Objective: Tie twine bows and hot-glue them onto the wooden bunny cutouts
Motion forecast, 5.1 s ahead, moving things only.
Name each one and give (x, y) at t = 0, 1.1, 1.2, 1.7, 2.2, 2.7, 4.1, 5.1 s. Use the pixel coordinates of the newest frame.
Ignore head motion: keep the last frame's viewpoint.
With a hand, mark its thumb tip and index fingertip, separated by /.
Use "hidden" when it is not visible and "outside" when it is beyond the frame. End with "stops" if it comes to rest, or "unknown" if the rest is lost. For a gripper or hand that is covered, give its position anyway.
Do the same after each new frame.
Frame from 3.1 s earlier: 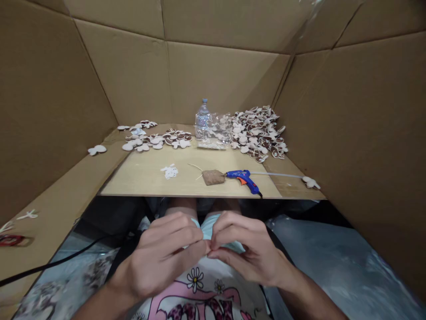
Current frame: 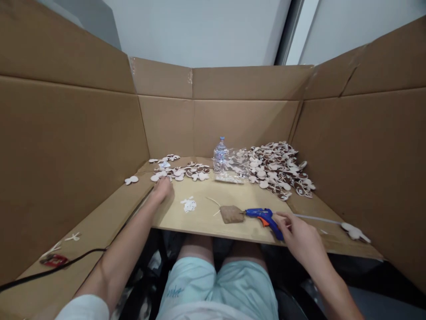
blue hot glue gun: (264, 218) (265, 202) (265, 201) (259, 212) (252, 219) (251, 220) (258, 213) (251, 222)
brown and white bunny cutout with bow: hidden (167, 175) (167, 176) (205, 206) (212, 215) (210, 218) (208, 218) (170, 198)
left hand: (175, 183)/(172, 178) (171, 170)/(169, 168) (173, 172)/(172, 170) (204, 210)/(198, 212) (210, 221)/(202, 223) (211, 224)/(202, 225) (209, 222)/(200, 223) (172, 200)/(162, 200)
right hand: (275, 218)/(275, 217) (275, 215)/(271, 204) (275, 215)/(271, 204) (258, 227)/(261, 217) (254, 233)/(256, 224) (256, 232)/(256, 225) (263, 226)/(264, 215) (199, 228)/(196, 219)

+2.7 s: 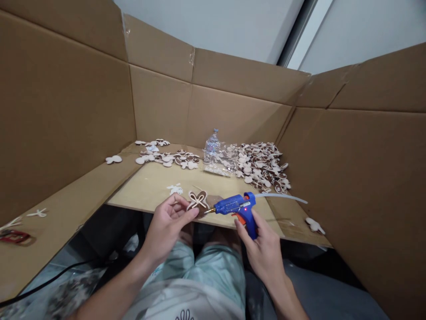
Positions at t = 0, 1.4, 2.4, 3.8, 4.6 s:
brown and white bunny cutout with bow: (198, 204) (196, 203) (158, 180) (168, 187) (184, 197)
small white tag: hidden hidden hidden (196, 204) (206, 211)
left hand: (199, 209)/(189, 210) (196, 207)/(187, 208) (160, 182)/(149, 182) (168, 187)/(158, 186) (183, 204)/(189, 199)
right hand: (239, 220)/(239, 213) (245, 214)/(247, 206) (183, 214)/(181, 206) (196, 203)/(198, 200) (209, 212)/(222, 206)

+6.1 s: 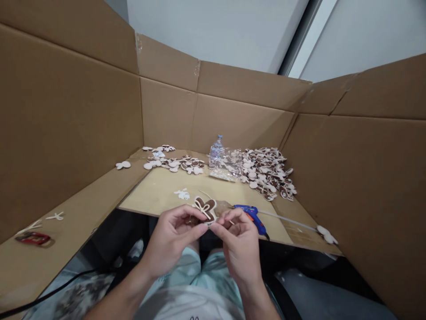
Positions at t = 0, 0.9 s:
brown and white bunny cutout with bow: (206, 212) (222, 239)
left hand: (209, 225)/(206, 220) (226, 266)/(221, 247)
right hand: (211, 223)/(224, 221) (228, 242)/(229, 243)

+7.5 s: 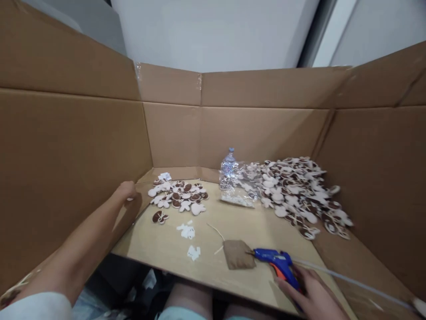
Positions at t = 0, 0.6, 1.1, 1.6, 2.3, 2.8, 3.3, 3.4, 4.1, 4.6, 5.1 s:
blue hot glue gun: (278, 262) (276, 252) (276, 268) (274, 296) (283, 310) (292, 316) (278, 258) (278, 258) (281, 269) stops
brown and white bunny cutout with bow: (131, 196) (163, 198) (192, 309) outside outside outside (175, 293) (167, 280) (140, 284) (136, 285) (164, 301)
small white tag: hidden hidden hidden hidden hidden hidden hidden hidden hidden (201, 244) (209, 274)
left hand: (145, 183)/(142, 179) (167, 187)/(167, 186) (197, 297)/(201, 284) outside outside outside (183, 294)/(181, 273) (176, 281)/(171, 266) (159, 275)/(157, 264) (159, 274)/(157, 265) (179, 292)/(179, 277)
right hand: (282, 277)/(281, 268) (289, 273)/(283, 262) (277, 305)/(281, 265) outside/(278, 295) outside/(291, 319) outside (283, 276)/(286, 265) (281, 272)/(284, 265) (195, 256)/(198, 252) (196, 239)/(200, 241) (212, 284)/(214, 262)

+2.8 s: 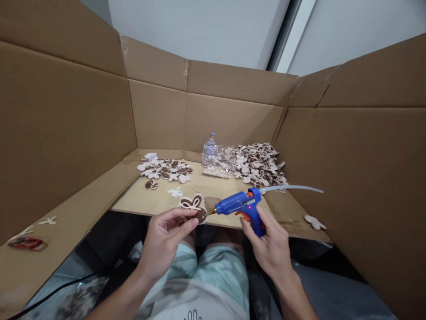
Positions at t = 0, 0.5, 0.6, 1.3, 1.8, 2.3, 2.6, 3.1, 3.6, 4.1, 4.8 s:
brown and white bunny cutout with bow: (195, 209) (181, 194) (174, 190) (160, 188) (157, 188) (176, 194) (193, 203) (203, 213) (209, 218) (210, 222) (212, 227)
small white tag: hidden hidden hidden hidden (189, 199) (197, 201) (209, 215) (223, 223) (217, 236) (217, 236) (218, 239)
left hand: (196, 222)/(194, 214) (183, 203)/(180, 197) (178, 198)/(173, 194) (166, 194)/(163, 191) (166, 195)/(164, 191) (180, 202)/(179, 197) (193, 212)/(193, 206) (200, 224)/(204, 219) (212, 238)/(212, 227) (213, 243)/(209, 234) (213, 245)/(208, 243)
right hand: (243, 219)/(247, 206) (243, 208)/(245, 203) (242, 209)/(244, 206) (184, 208)/(186, 206) (185, 196)/(187, 198) (200, 202)/(200, 198) (215, 215)/(213, 208) (225, 225)/(228, 223) (222, 238)/(223, 239) (221, 238)/(224, 238) (218, 241)/(225, 236)

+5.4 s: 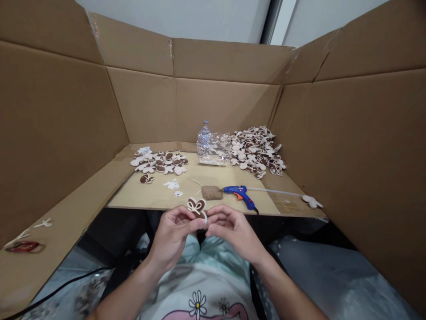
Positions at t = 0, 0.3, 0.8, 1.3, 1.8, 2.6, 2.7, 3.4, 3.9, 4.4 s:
blue hot glue gun: (239, 193) (239, 193) (239, 193) (239, 193) (239, 193) (239, 193) (239, 193) (234, 187) (237, 179) (228, 190)
brown and white bunny cutout with bow: (198, 210) (202, 213) (197, 207) (197, 208) (206, 221) (285, 85) (286, 94) hidden hidden hidden
brown and white bunny cutout with bow: (146, 179) (146, 179) (146, 179) (146, 179) (146, 179) (146, 179) (143, 179) (146, 177) (183, 187) (191, 195)
small white tag: (205, 220) (208, 221) (202, 214) (202, 215) (209, 233) hidden hidden hidden hidden hidden
left hand: (205, 220)/(195, 220) (206, 222)/(202, 219) (200, 214)/(197, 212) (197, 213)/(196, 212) (213, 242)/(203, 231) (148, 185)/(149, 181) (145, 183)/(144, 179) (153, 181)/(147, 179) (182, 190)/(179, 187) (185, 197)/(180, 199)
right hand: (207, 229)/(206, 217) (202, 236)/(201, 246) (295, 195)/(284, 203) (231, 223)/(221, 226) (214, 225)/(208, 215) (260, 187)/(265, 174) (250, 192)/(250, 190) (242, 196)/(240, 195) (234, 193)/(238, 182) (228, 203)/(230, 192)

